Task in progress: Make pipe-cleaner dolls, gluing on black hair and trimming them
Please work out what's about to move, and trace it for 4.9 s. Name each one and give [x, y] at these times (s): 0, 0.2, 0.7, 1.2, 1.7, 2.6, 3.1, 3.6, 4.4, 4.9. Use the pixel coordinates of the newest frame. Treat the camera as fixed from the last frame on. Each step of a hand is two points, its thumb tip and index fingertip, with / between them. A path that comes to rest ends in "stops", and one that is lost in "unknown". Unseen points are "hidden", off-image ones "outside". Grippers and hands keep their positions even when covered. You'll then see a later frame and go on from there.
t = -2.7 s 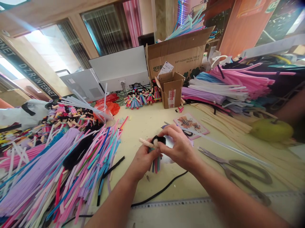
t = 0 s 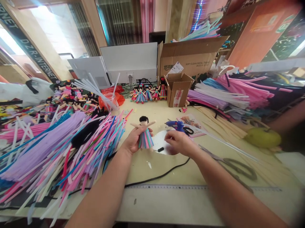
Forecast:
pipe-cleaner doll with striped skirt: [145, 132] [145, 132] [145, 133] [148, 132] [150, 131] [151, 130] [151, 130] [152, 130] [152, 130] hidden
blue hot glue gun: [177, 125] [177, 125] [177, 126] [183, 118] [184, 123] stops
left hand: [147, 125]/[150, 124] [147, 125]/[149, 126] [148, 128]/[148, 129] [153, 130]/[151, 128] [152, 134]/[150, 133] [153, 134]/[155, 130] [153, 135]/[156, 127] [153, 135]/[156, 130] [153, 134]/[157, 126] unknown
right hand: [168, 140]/[164, 141] [169, 145]/[166, 146] [174, 131]/[178, 131] [178, 121]/[177, 124] [179, 125]/[177, 130] [177, 127]/[179, 135] [176, 127]/[179, 135] [177, 127]/[180, 135] [177, 127]/[179, 132] [178, 126]/[179, 132]

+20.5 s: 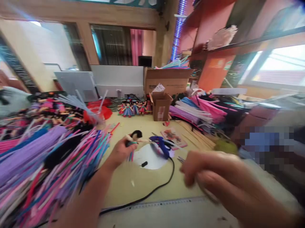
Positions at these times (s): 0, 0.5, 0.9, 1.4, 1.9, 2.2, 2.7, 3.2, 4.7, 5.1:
pipe-cleaner doll with striped skirt: [133, 144] [136, 148] [129, 144] [126, 145] [133, 147] stops
short black pipe-cleaner piece: [144, 164] [144, 164] [144, 164] [144, 156] [143, 151] [143, 150] stops
left hand: [137, 145]/[135, 143] [142, 147]/[142, 145] [134, 141]/[133, 140] [135, 145]/[134, 145] [140, 148]/[139, 147] [142, 149]/[140, 148] [142, 148]/[140, 147] [142, 148]/[141, 148] [144, 145]/[143, 140] [143, 145]/[142, 144]
right hand: [176, 161]/[175, 170] [149, 138]/[147, 133] [149, 152]/[146, 154] [145, 157]/[144, 158] [143, 152]/[142, 152] [143, 148]/[145, 151] [144, 144]/[148, 150] [144, 145]/[148, 150] [142, 150]/[140, 145] [142, 151]/[141, 145]

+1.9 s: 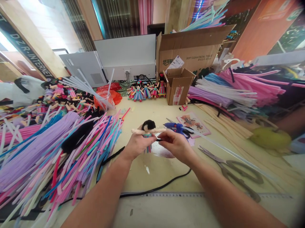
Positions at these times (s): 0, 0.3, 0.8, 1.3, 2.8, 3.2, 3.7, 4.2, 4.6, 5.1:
pipe-cleaner doll with striped skirt: [148, 136] [148, 136] [148, 136] [149, 136] [149, 136] [148, 136] [151, 137] [157, 140] stops
short black pipe-cleaner piece: [159, 140] [159, 139] [160, 137] [161, 138] [160, 137] [160, 137] [166, 133] stops
left hand: [156, 137]/[155, 135] [158, 138]/[156, 137] [158, 137]/[156, 136] [159, 138]/[157, 137] [161, 135]/[159, 128] [161, 134]/[159, 132] [162, 137]/[161, 132] [166, 144]/[165, 134] [166, 145]/[165, 135] [167, 144]/[168, 135]
right hand: [159, 141]/[159, 141] [160, 138]/[162, 140] [162, 134]/[166, 139] [162, 134]/[166, 139] [159, 139]/[156, 134] [158, 140]/[158, 134] [164, 136]/[164, 130] [162, 137]/[161, 130] stops

